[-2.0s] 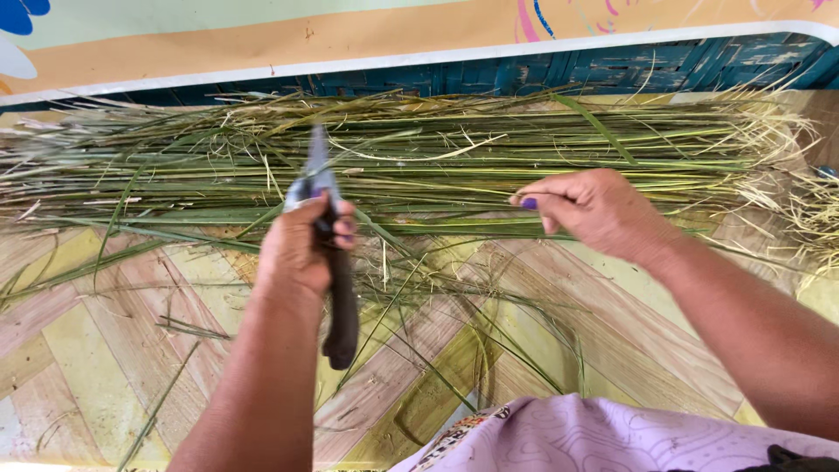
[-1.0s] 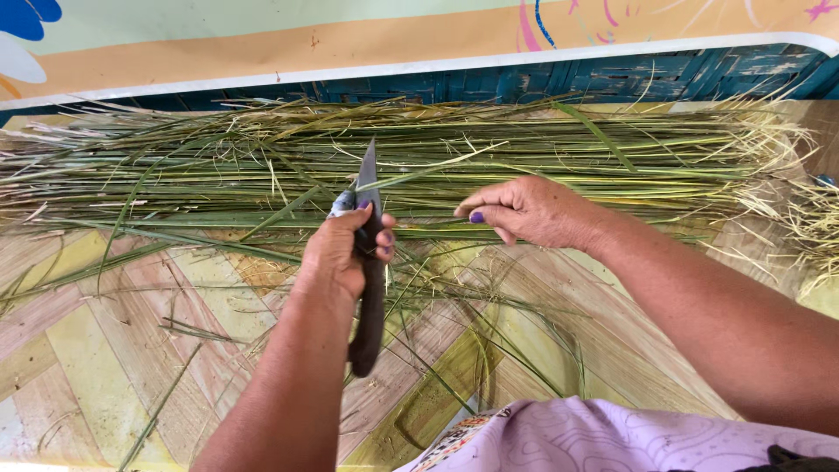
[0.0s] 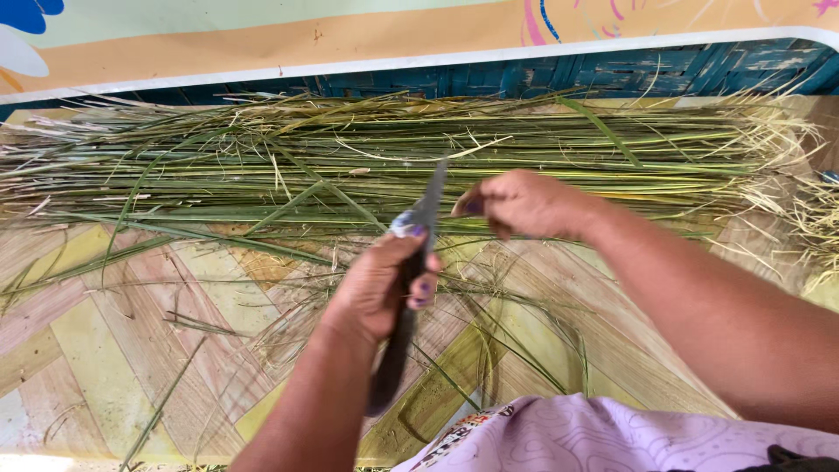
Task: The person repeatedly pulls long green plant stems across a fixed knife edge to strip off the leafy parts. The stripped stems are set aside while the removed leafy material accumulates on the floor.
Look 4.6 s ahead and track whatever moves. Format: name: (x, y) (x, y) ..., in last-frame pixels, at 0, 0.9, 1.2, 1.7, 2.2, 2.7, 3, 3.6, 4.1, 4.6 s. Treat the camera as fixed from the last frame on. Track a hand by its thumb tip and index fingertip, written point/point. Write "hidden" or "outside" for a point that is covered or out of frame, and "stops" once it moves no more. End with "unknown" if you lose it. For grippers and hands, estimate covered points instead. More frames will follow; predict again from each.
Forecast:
dark-handled knife: (410, 283) (337, 273) (322, 257) (393, 262) (410, 300) (410, 301) (432, 301) (431, 305) (359, 287) (369, 308)
long green plant stem: (419, 219) (556, 170) (427, 130) (454, 240) (430, 269) (431, 240) (439, 224) (446, 239) (419, 235) (435, 198)
left hand: (418, 237)/(417, 242) (307, 227)/(314, 230) (282, 212)/(313, 222) (388, 213)/(394, 222) (400, 245)/(409, 254) (392, 246)/(402, 254) (425, 247)/(427, 250) (436, 247)/(440, 249) (361, 241)/(366, 240) (363, 262)/(373, 260)
right hand: (473, 208)/(459, 216) (559, 89)/(541, 106) (661, 15)/(628, 31) (564, 185)/(544, 188) (468, 228)/(466, 206) (460, 233)/(450, 230) (455, 221)/(446, 215) (458, 236)/(459, 250) (468, 247)/(467, 257) (502, 229)/(491, 238)

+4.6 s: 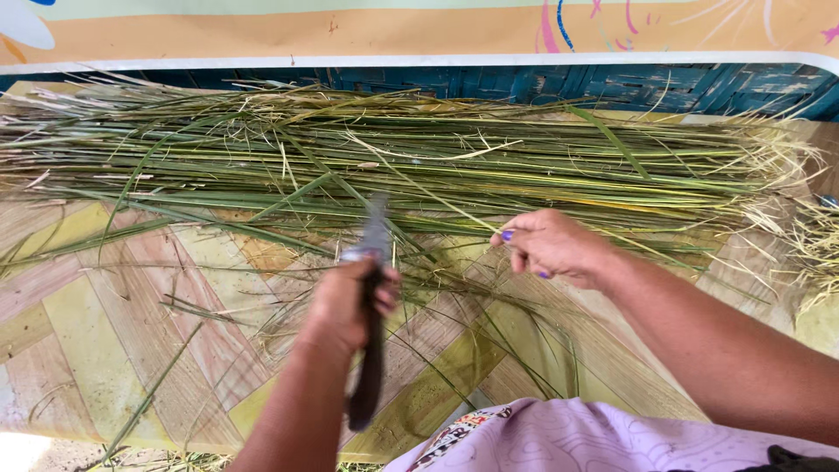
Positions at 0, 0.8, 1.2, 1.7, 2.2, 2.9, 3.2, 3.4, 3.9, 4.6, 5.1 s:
dark-handled knife: (371, 308) (374, 291) (293, 277) (447, 331) (374, 287) (341, 263) (397, 289) (454, 303) (357, 251) (402, 286) (391, 256)
long green plant stem: (443, 202) (428, 248) (457, 282) (479, 251) (441, 222) (425, 226) (418, 189) (415, 209) (441, 239) (436, 209) (443, 226)
left hand: (368, 261)/(377, 260) (365, 242)/(369, 238) (277, 234)/(282, 234) (461, 272)/(473, 278) (369, 235)/(375, 233) (326, 216)/(330, 214) (400, 245)/(405, 246) (463, 262)/(465, 266) (350, 203)/(352, 204) (404, 242)/(414, 246) (389, 208)/(391, 213)
right hand: (508, 235)/(496, 244) (485, 260)/(472, 277) (506, 262)/(497, 274) (479, 248)/(470, 254) (489, 251)/(486, 257) (493, 250)/(488, 257) (500, 237)/(489, 250) (493, 246)/(480, 262) (497, 252)/(478, 268) (482, 233)/(469, 244) (477, 249)/(468, 255)

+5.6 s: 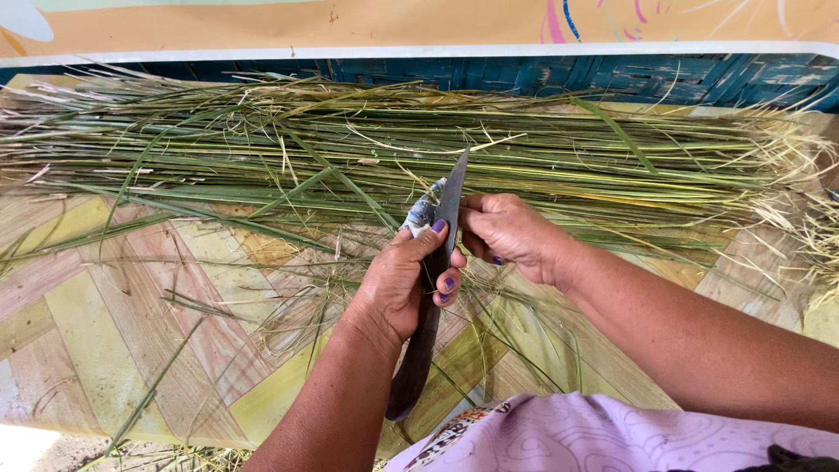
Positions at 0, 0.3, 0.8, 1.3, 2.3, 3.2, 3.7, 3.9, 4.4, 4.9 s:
dark-handled knife: (433, 282) (438, 290) (393, 282) (458, 300) (485, 299) (757, 297) (665, 297) (599, 302) (487, 333) (439, 324)
long green plant stem: (452, 210) (461, 216) (445, 208) (481, 221) (688, 287) outside hidden hidden hidden hidden
long green plant stem: hidden hidden hidden hidden hidden hidden hidden hidden (472, 209) (452, 208)
left hand: (441, 224)/(442, 234) (446, 226)/(448, 233) (396, 218)/(400, 221) (465, 240)/(469, 246) (496, 243)/(503, 252) (812, 249)/(804, 266) (694, 243)/(690, 254) (613, 244)/(613, 253) (483, 267)/(489, 276) (439, 255)/(446, 266)
right hand: (456, 217)/(442, 224) (469, 221)/(460, 227) (476, 230)/(462, 231) (489, 228)/(484, 234) (556, 274)/(544, 265) outside/(829, 257) (716, 226)/(705, 222) (647, 216)/(633, 199) (580, 222)/(574, 214) (554, 204)/(548, 205)

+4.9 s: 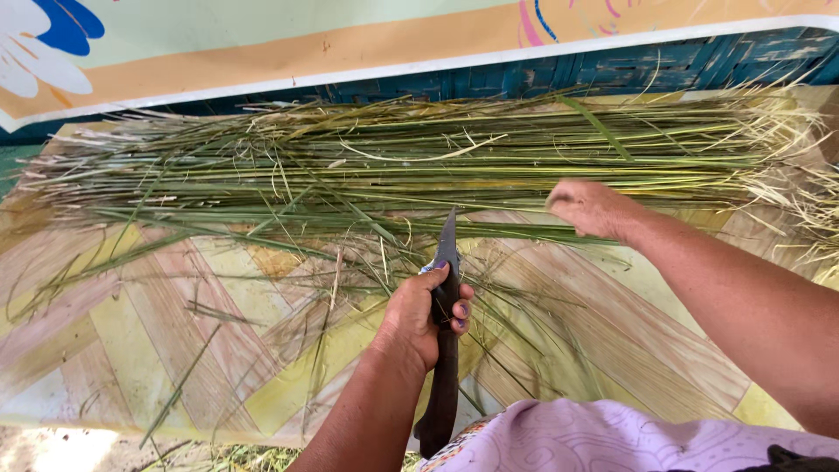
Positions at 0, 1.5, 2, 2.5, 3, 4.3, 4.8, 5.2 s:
dark-handled knife: (446, 330) (421, 314) (451, 264) (467, 296) (417, 260) (375, 247) (444, 276) (317, 249)
long green plant stem: (459, 220) (399, 171) (360, 163) (400, 176) (357, 175) (376, 185) (382, 183) (414, 195)
left hand: (443, 267)/(450, 276) (424, 254)/(429, 265) (449, 211)/(449, 222) (479, 230)/(483, 234) (412, 193)/(426, 204) (372, 200)/(380, 196) (443, 224)/(445, 225) (301, 206)/(305, 206)
right hand: (555, 210)/(551, 212) (527, 169)/(527, 167) (514, 197)/(497, 196) (516, 200)/(511, 217) (504, 211)/(499, 218) (525, 206)/(509, 216) (464, 206)/(460, 221) (552, 201)/(534, 206)

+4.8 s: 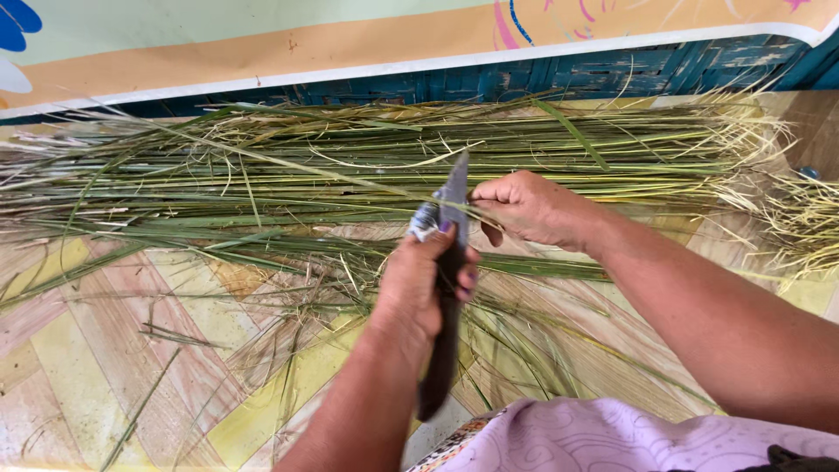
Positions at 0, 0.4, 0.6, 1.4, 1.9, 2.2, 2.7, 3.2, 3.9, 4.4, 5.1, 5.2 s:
dark-handled knife: (447, 283) (308, 257) (317, 263) (278, 255) (193, 269) (304, 255) (312, 216) (449, 282) (372, 249) (336, 226) (318, 238) (291, 240)
long green plant stem: (380, 187) (412, 199) (415, 203) (416, 158) (425, 168) (420, 142) (381, 174) (386, 176) (386, 180) (392, 178) (410, 196) (410, 195)
left hand: (445, 230)/(447, 230) (291, 212)/(294, 211) (299, 219)/(304, 219) (270, 207)/(274, 208) (167, 228)/(173, 228) (305, 204)/(313, 211) (302, 169)/(313, 170) (456, 226)/(457, 228) (364, 196)/(373, 195) (319, 178)/(324, 175) (306, 188)/(306, 181) (280, 196)/(282, 191)
right hand: (467, 211)/(461, 226) (554, 204)/(533, 209) (546, 212)/(533, 218) (554, 199)/(538, 207) (611, 182)/(597, 188) (532, 188)/(519, 189) (533, 226)/(514, 229) (511, 215)/(501, 207) (499, 222)/(483, 207) (504, 207)/(485, 204) (526, 196)/(506, 197) (543, 192)/(523, 193)

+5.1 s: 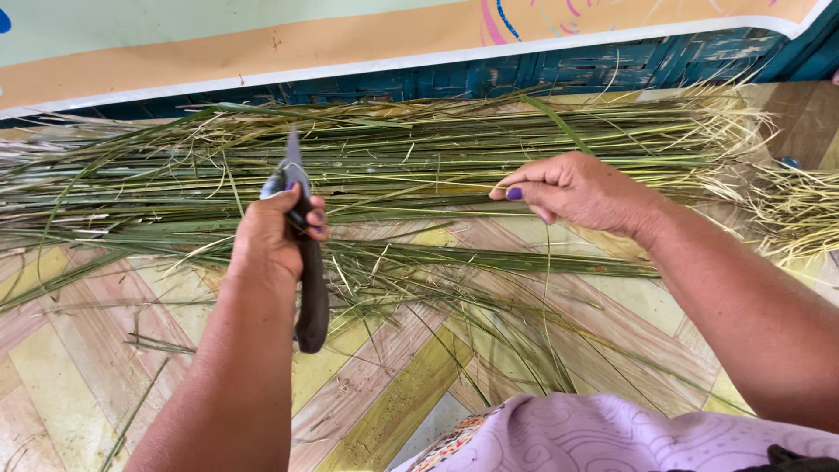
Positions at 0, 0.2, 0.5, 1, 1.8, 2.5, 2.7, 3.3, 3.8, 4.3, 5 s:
dark-handled knife: (307, 239) (279, 242) (232, 263) (356, 281) (417, 290) (317, 190) (379, 257) (398, 273) (439, 290) (400, 288) (416, 269)
long green plant stem: (400, 195) (400, 194) (393, 189) (677, 180) (392, 205) (453, 178) (464, 209) (449, 224) (465, 218) (400, 158) (393, 183)
left hand: (293, 188)/(293, 181) (267, 196)/(268, 192) (219, 224)/(222, 221) (353, 228)/(375, 242) (433, 241)/(440, 251) (295, 151)/(325, 175) (377, 213)/(392, 242) (382, 215)/(400, 233) (434, 244)/(441, 246) (390, 238)/(403, 233) (421, 218)/(425, 222)
right hand: (516, 194)/(497, 195) (532, 189)/(513, 190) (564, 164)/(543, 167) outside (485, 162)/(479, 158) (603, 71)/(575, 88) (591, 140)/(570, 142) (489, 232)/(491, 206) (492, 219)/(482, 229) (495, 219)/(492, 230) (496, 226)/(488, 238)

